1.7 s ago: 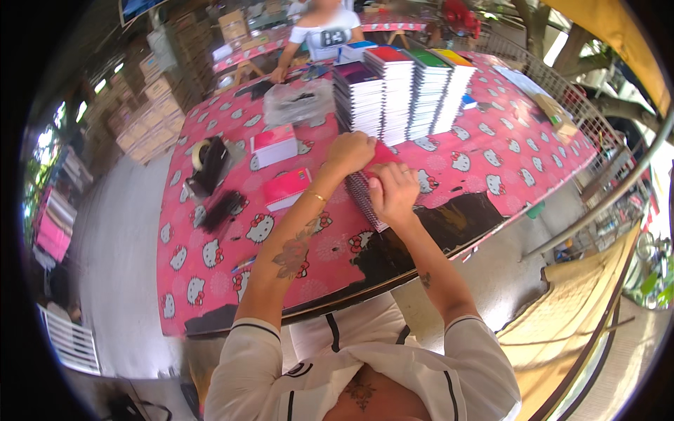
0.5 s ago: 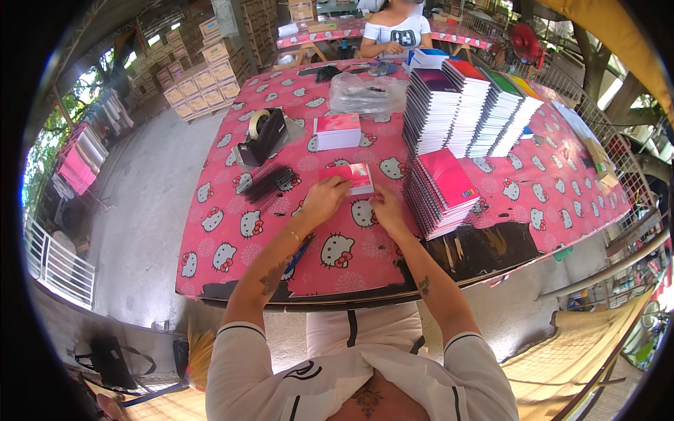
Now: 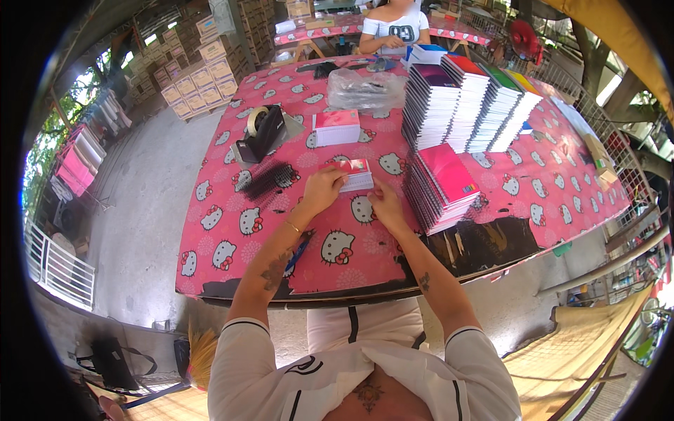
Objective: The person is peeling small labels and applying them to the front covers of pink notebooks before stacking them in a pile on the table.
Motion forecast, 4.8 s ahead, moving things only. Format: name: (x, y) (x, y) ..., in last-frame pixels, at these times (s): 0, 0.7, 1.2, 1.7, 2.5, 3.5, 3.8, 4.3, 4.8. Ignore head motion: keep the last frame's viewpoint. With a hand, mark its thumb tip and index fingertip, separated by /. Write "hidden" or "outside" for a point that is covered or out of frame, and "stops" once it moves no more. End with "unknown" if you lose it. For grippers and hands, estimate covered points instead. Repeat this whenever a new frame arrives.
pink notebook: (345, 173) (348, 173) (348, 173) (357, 176) (359, 234) (362, 241) (359, 242) (368, 241) (367, 242)
left hand: (346, 180)/(345, 175) (348, 179)/(348, 175) (348, 182)/(348, 177) (348, 179)/(345, 174) (336, 237)/(339, 217) (338, 240)/(325, 214) (272, 196)/(268, 179) (438, 401)/(476, 392) outside
right hand: (368, 194)/(373, 176) (371, 193)/(373, 176) (369, 192)/(373, 175) (360, 197)/(361, 176) (362, 235)/(365, 216) (370, 244)/(367, 231) (369, 243)/(368, 232) (378, 245)/(377, 235) (374, 245)/(373, 235)

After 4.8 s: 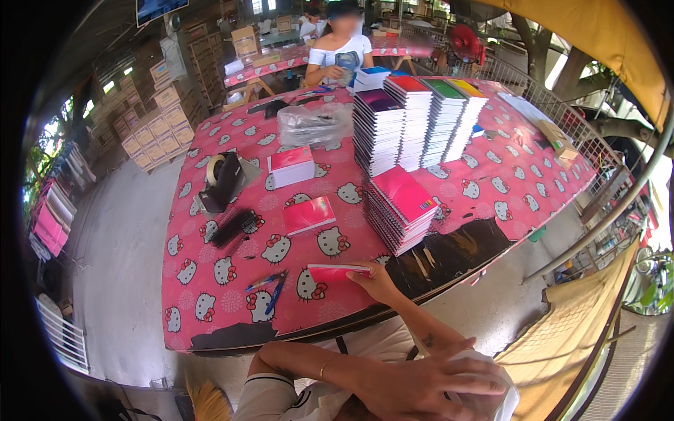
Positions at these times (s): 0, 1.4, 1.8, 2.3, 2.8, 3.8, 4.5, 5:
pink notebook: (338, 274) (339, 268) (338, 271) (338, 280) (334, 283) (327, 272) (331, 275) (320, 282)
black spiral binding coil: hidden (298, 268) (299, 266) (308, 270) (308, 269) (312, 258) (314, 270) (311, 275)
left hand: outside (304, 274)/(303, 265) (303, 270)/(301, 261) (312, 273)/(312, 269) (311, 276)/(308, 267) (327, 290)/(305, 261) (314, 278)/(311, 260) (305, 281)/(300, 267)
right hand: (346, 275)/(344, 266) (347, 270)/(344, 261) (348, 272)/(344, 264) (350, 281)/(343, 269) (348, 280)/(341, 267) (339, 272)/(335, 259) (341, 277)/(335, 270) (327, 281)/(320, 264)

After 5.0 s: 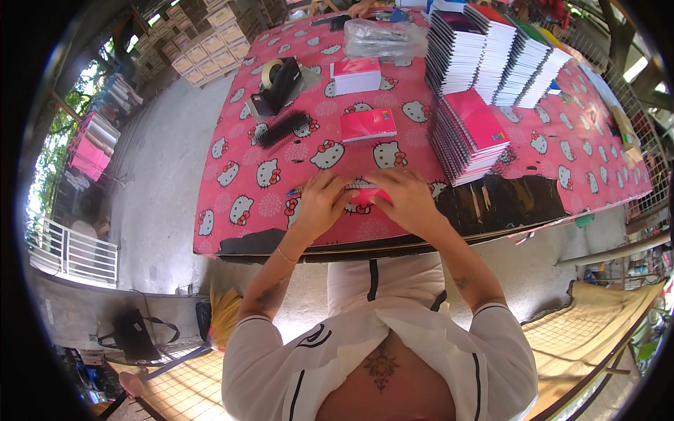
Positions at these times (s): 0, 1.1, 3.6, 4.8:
black spiral binding coil: (360, 186) (370, 187) (386, 186) (378, 175)
left hand: (353, 193)/(350, 176) (365, 197)/(363, 177) (387, 202)/(371, 161) (402, 234)/(393, 186)
right hand: (377, 196)/(373, 176) (388, 200)/(381, 188) (390, 198)/(386, 180) (384, 193)/(389, 159)

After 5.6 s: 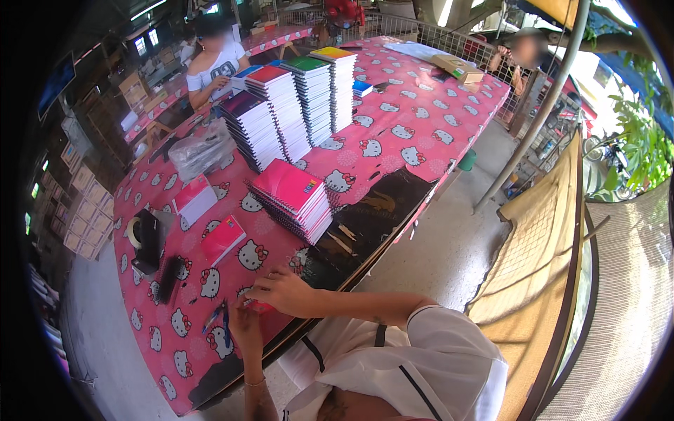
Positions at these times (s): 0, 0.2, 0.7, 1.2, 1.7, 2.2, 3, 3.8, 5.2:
pink notebook: (263, 297) (269, 294) (271, 282) (271, 276) (266, 280) (268, 279) (292, 180) stops
blue-handled pliers: (219, 319) (219, 319) (214, 320) (226, 321) (242, 322) (248, 314) (214, 330) stops
left hand: (252, 308)/(245, 293) (252, 302)/(251, 294) (236, 317)/(219, 303) (220, 323)/(222, 313) (233, 321)/(244, 314) (240, 313)/(253, 304) (230, 295)/(219, 283) (224, 245)/(221, 239) (219, 264)/(215, 248)
right hand: (264, 302)/(251, 294) (265, 299)/(256, 290) (259, 290)/(254, 283) (259, 281)/(255, 276) (252, 288)/(253, 282) (252, 288)/(249, 281) (297, 165)/(302, 161) (265, 272)/(255, 260) (238, 260)/(230, 222)

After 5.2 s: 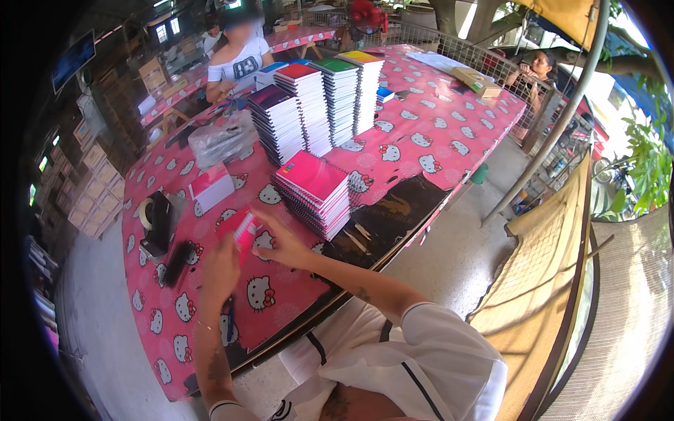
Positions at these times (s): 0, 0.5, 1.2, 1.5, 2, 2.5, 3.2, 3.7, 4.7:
pink notebook: (244, 234) (283, 266) (277, 276) (288, 267) (285, 266) (287, 273) (291, 276) (293, 280) (279, 285)
black spiral binding coil: hidden hidden (177, 265) (218, 259) (243, 280) (253, 277) (267, 270) (277, 268) (271, 280)
left hand: (237, 248)/(235, 232) (266, 280)/(264, 261) (192, 261)/(187, 250) (223, 262)/(218, 247) (248, 285)/(243, 277) (259, 281)/(255, 273) (271, 279)/(261, 262) (287, 285)/(256, 262) (265, 291)/(258, 283)
right hand: (256, 247)/(254, 209) (289, 263)/(287, 246) (287, 269)/(283, 263) (297, 269)/(289, 260) (293, 266)/(285, 258) (300, 269)/(292, 262) (298, 274)/(290, 265) (294, 277)/(288, 269) (284, 277)/(269, 258)

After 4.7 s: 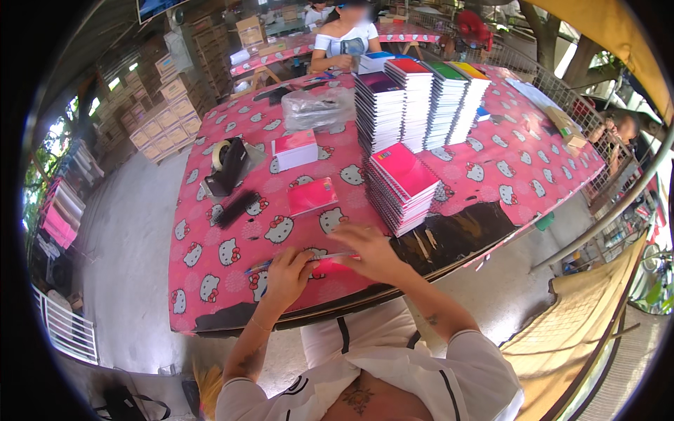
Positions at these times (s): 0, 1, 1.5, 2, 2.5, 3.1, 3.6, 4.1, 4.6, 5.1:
black spiral binding coil: (324, 256) (330, 256) (333, 255) (329, 250) (337, 239) (342, 240) (336, 248) (330, 253) hidden hidden
left hand: (315, 264)/(310, 254) (304, 263)/(304, 258) (321, 266)/(317, 256) (327, 256)/(305, 225) (339, 274)/(317, 241) (348, 272)/(325, 238) (348, 274)/(331, 243) (350, 287)/(330, 253) (347, 276)/(336, 248) (339, 270)/(338, 263)
right hand: (339, 257)/(332, 234) (322, 265)/(319, 257) (348, 267)/(338, 248) (339, 265)/(334, 256) (344, 256)/(338, 251) (350, 255)/(342, 248) (341, 262)/(336, 250) (338, 266)/(333, 250) (338, 270)/(331, 256) (482, 351)/(460, 375)

